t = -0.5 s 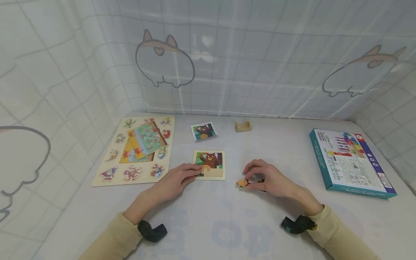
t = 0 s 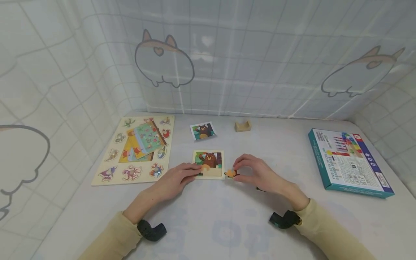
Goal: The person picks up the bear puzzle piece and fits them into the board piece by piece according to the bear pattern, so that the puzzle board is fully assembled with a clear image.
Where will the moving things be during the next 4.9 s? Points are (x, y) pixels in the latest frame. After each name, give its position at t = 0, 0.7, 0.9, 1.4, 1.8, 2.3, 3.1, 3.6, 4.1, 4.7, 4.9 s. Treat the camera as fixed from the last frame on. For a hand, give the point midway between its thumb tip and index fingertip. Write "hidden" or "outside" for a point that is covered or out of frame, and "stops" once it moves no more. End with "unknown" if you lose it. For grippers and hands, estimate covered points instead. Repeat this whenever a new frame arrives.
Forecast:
orange and brown puzzle piece: (231, 174) (206, 168) (205, 169) (206, 170) (206, 170) stops
right hand: (228, 178) (203, 173) (203, 174) (204, 175) (204, 175) (204, 175) (204, 175) (206, 172) (205, 172) (226, 165) (239, 166)

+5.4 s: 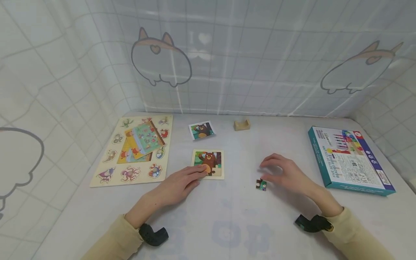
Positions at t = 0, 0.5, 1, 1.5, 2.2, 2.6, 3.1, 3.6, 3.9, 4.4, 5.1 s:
green and brown corner puzzle piece: (261, 185) (261, 185) (260, 182) (259, 182) (257, 181) (246, 174) (223, 169) (219, 170) stops
right hand: (256, 175) (259, 185) (258, 186) (257, 186) (255, 183) (244, 178) (221, 172) (215, 172) stops

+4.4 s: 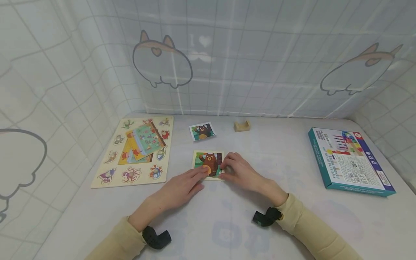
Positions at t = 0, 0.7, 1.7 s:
left hand: (200, 181) (206, 186) (208, 187)

